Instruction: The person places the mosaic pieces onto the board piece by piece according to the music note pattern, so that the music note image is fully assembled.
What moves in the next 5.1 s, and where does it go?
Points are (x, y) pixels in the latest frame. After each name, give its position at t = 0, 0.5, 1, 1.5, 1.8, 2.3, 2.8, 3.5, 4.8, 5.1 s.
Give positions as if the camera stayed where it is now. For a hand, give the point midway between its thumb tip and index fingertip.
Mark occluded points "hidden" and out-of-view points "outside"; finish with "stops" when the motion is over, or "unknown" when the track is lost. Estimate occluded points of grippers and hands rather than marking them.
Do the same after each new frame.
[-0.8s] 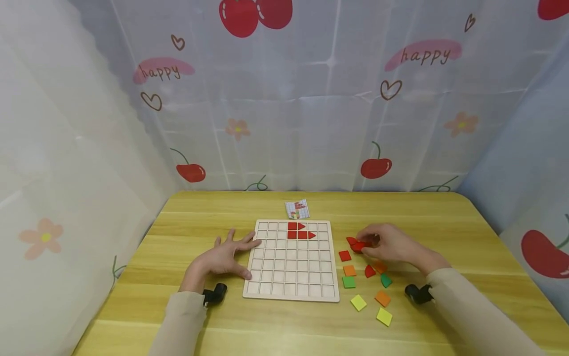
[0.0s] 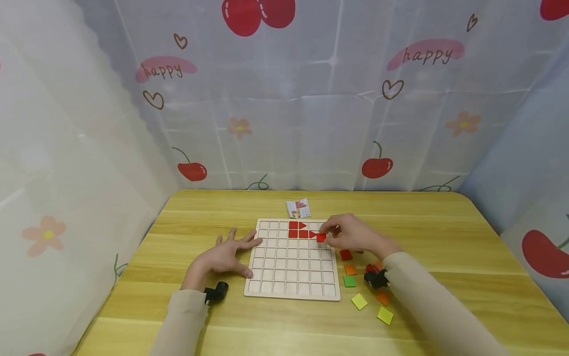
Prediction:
red square tile: (321, 237) (300, 241) (294, 243) stops
red square tile: (367, 242) (367, 242) (367, 242) (367, 242) (367, 242) hidden hidden (367, 242) (352, 236) (343, 235)
right hand: (325, 239) (303, 242) (297, 243) (295, 243) (296, 243) (310, 241) (339, 237) (368, 240) (354, 237) (345, 236)

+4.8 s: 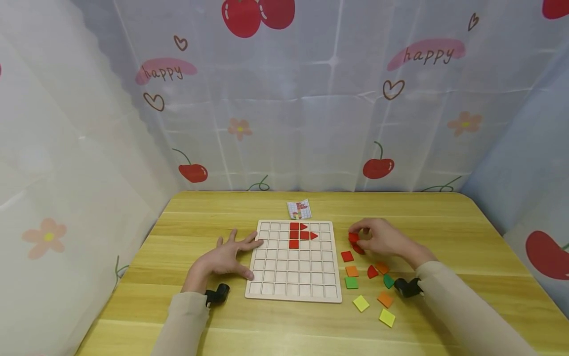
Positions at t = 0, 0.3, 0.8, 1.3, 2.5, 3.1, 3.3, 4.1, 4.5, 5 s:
red square tile: (353, 237) (344, 236) (319, 237) (308, 244) stops
red square tile: (347, 256) (347, 256) (347, 256) (347, 256) (347, 256) (347, 256) (347, 256) (347, 255) (345, 254) (330, 246)
right hand: (355, 238) (346, 237) (321, 239) (309, 244) (315, 243) (340, 244) (347, 244) (349, 255) (347, 254) (332, 248)

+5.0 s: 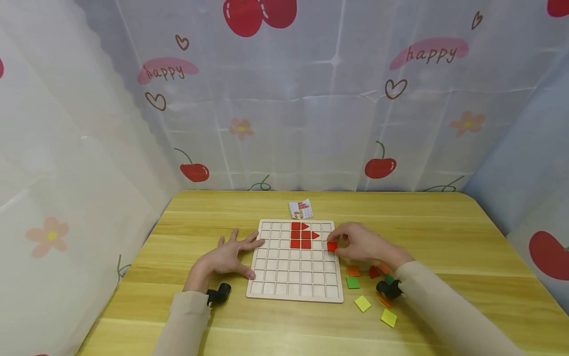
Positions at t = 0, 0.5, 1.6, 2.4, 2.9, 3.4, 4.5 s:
red square tile: (332, 246) (319, 244) stops
red triangle tile: (379, 239) (379, 239) hidden hidden (380, 238) (381, 236) (356, 231)
right hand: (333, 248) (321, 243) (330, 238) (368, 236) (376, 238) (378, 239) (353, 233)

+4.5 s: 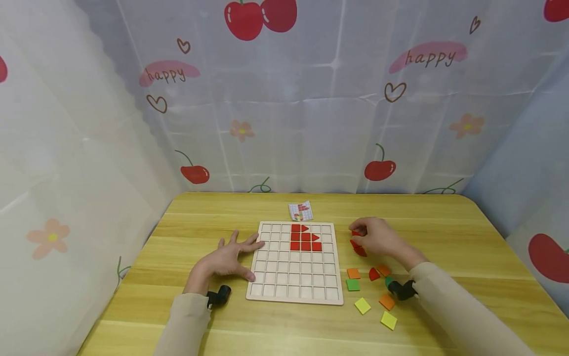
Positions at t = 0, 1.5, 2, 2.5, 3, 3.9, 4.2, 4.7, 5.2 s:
red triangle tile: (356, 233) (326, 245) stops
orange square tile: (384, 270) (384, 270) (384, 270) (384, 270) (384, 270) (386, 263) (387, 262) (378, 253) (349, 243)
right hand: (353, 235) (326, 245) (334, 239) (353, 243) (374, 254) (384, 264) (387, 264) (376, 255) (352, 246)

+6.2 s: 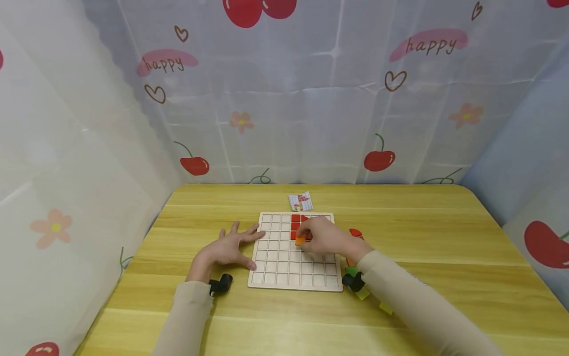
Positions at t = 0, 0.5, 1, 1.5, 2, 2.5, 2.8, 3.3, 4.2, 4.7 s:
green square tile: (351, 271) (351, 271) (351, 271) (351, 271) (351, 271) (352, 273) (352, 273) (354, 271) (332, 254) (308, 251)
right hand: (302, 243) (297, 247) (299, 245) (325, 247) (341, 256) (350, 273) (351, 275) (352, 274) (331, 256) (307, 254)

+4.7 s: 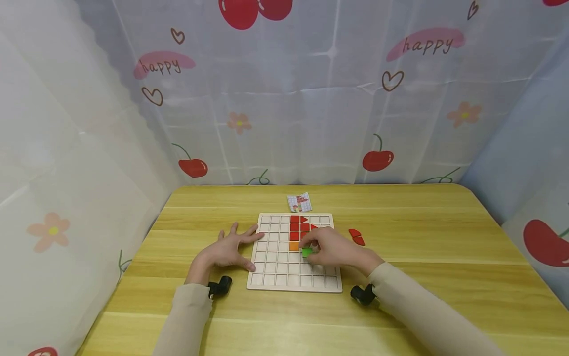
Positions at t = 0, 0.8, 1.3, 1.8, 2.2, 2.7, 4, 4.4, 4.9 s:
green square tile: (307, 252) (295, 257) stops
orange square tile: hidden hidden hidden hidden hidden (357, 260) (335, 254) (313, 257) (298, 263)
right hand: (306, 255) (294, 259) (295, 259) (313, 254) (337, 251) (356, 258) (335, 255) (313, 258) (299, 264)

